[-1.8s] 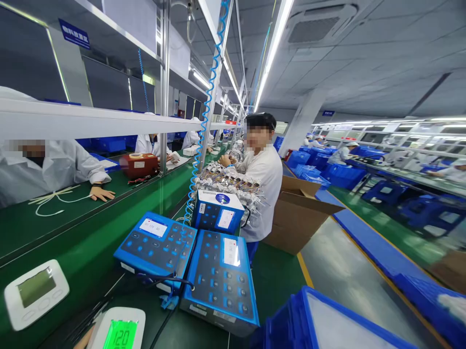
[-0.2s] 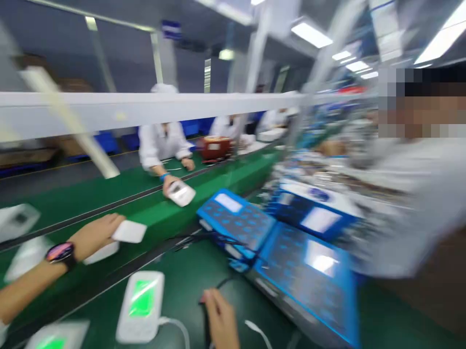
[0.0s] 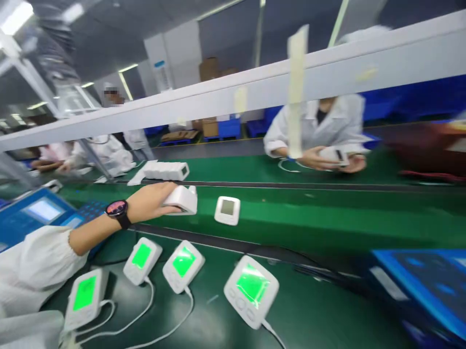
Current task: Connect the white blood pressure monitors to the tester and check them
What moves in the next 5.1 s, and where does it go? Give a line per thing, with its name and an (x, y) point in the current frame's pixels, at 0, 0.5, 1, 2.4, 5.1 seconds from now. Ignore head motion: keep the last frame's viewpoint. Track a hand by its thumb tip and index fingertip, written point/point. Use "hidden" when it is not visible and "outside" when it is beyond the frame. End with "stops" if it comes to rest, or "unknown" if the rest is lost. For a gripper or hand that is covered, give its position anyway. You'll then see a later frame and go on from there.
white blood pressure monitor: (182, 199) (202, 199) (202, 199) (202, 199) hidden
white blood pressure monitor: (251, 290) (251, 290) (251, 290) (221, 284) (259, 211)
left hand: (180, 209)/(178, 193) (114, 224)/(108, 219) (168, 247)/(175, 230) (232, 269)/(223, 251) (109, 234)/(121, 223)

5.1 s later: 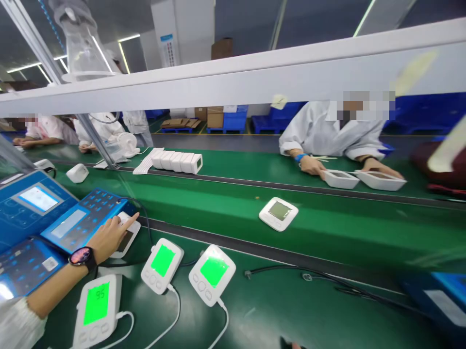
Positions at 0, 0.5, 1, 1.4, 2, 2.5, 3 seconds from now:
white blood pressure monitor: (278, 213) (278, 213) (306, 208) (332, 225) (332, 225) (332, 225) hidden
white blood pressure monitor: (212, 273) (212, 273) (215, 272) (218, 271) (211, 277) (211, 273) (229, 214)
left hand: (125, 228)/(136, 215) (205, 215)/(205, 199) (315, 223)/(303, 203) (219, 245)/(214, 245) (205, 250)/(195, 256) (208, 260)/(207, 247) (156, 243)/(158, 250)

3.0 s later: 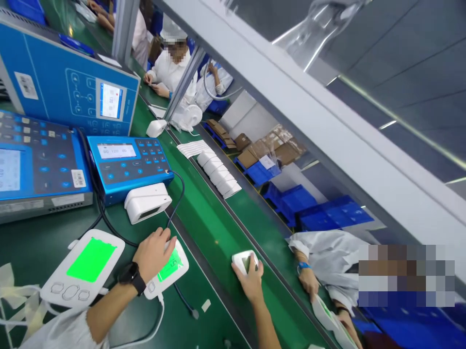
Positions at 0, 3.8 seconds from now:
white blood pressure monitor: (167, 269) outside
left hand: (174, 235)/(169, 243) outside
right hand: (238, 260)/(256, 254) (243, 290)/(241, 281)

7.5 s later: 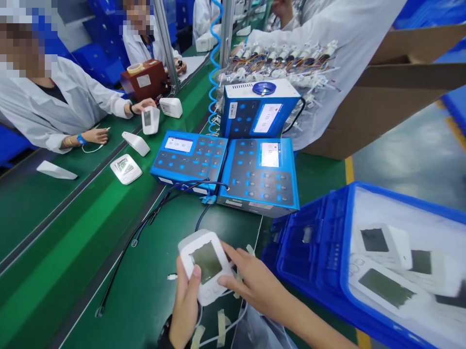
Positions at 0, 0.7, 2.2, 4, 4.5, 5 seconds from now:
white blood pressure monitor: (206, 266) (234, 235) (238, 241) (232, 235) (233, 236) (235, 240)
white USB cable: (239, 315) (268, 263) stops
black rubber air hose: (201, 217) (214, 241) (193, 213) (200, 213) stops
left hand: (193, 260)/(188, 248) (213, 294)/(218, 273) (213, 232)/(204, 211) unknown
right hand: (216, 273)/(211, 253) (244, 251)/(245, 232) (245, 256)/(247, 241) (236, 248)/(242, 224) (240, 251)/(245, 229) (200, 291)/(189, 266)

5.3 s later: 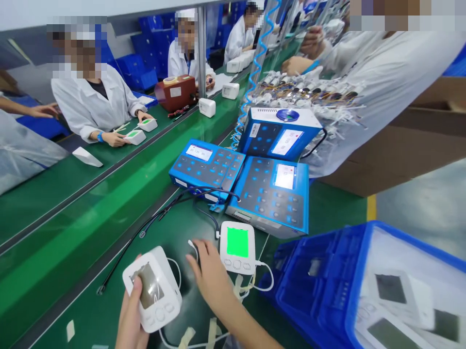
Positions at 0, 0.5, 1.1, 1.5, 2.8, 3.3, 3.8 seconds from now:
white blood pressure monitor: (151, 288) (152, 280) (156, 276) (188, 252) stops
white USB cable: (195, 252) (167, 333) (166, 333) (212, 313) stops
left hand: (143, 271)/(142, 264) (142, 262)/(137, 252) (148, 257)/(140, 245) (147, 239)/(149, 230) (156, 246)/(158, 237) (163, 242)/(166, 233) (163, 246)/(168, 234)
right hand: (189, 258)/(186, 246) (177, 281)/(180, 286) (180, 284)/(182, 288) (188, 260)/(196, 235) (183, 257)/(199, 233) stops

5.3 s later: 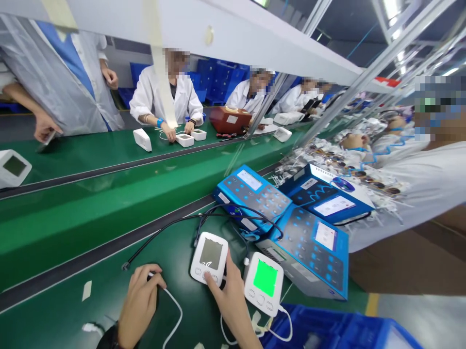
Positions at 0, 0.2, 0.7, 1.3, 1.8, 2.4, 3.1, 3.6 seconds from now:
white blood pressure monitor: (209, 259) (212, 259) (216, 261) (219, 263) (216, 261) stops
white USB cable: (224, 332) (224, 332) (224, 332) (224, 332) (224, 332) (224, 332) (225, 322) (225, 295)
white USB cable: (177, 312) (181, 316) (189, 315) (201, 317) (201, 312) (204, 313) (200, 329) (200, 329)
left hand: (151, 283)/(162, 291) (153, 282)/(164, 289) (153, 286)/(166, 288) (158, 289)/(167, 295) (160, 287)/(167, 294) (158, 287)/(167, 293) (199, 279)/(196, 253) (189, 286)/(198, 259)
right hand: (209, 270)/(225, 248) (209, 271)/(226, 249) (210, 275)/(230, 253) (212, 275)/(232, 251) (211, 278)/(230, 256) (225, 279)/(233, 262) (223, 284)/(224, 281) (214, 318)/(209, 306)

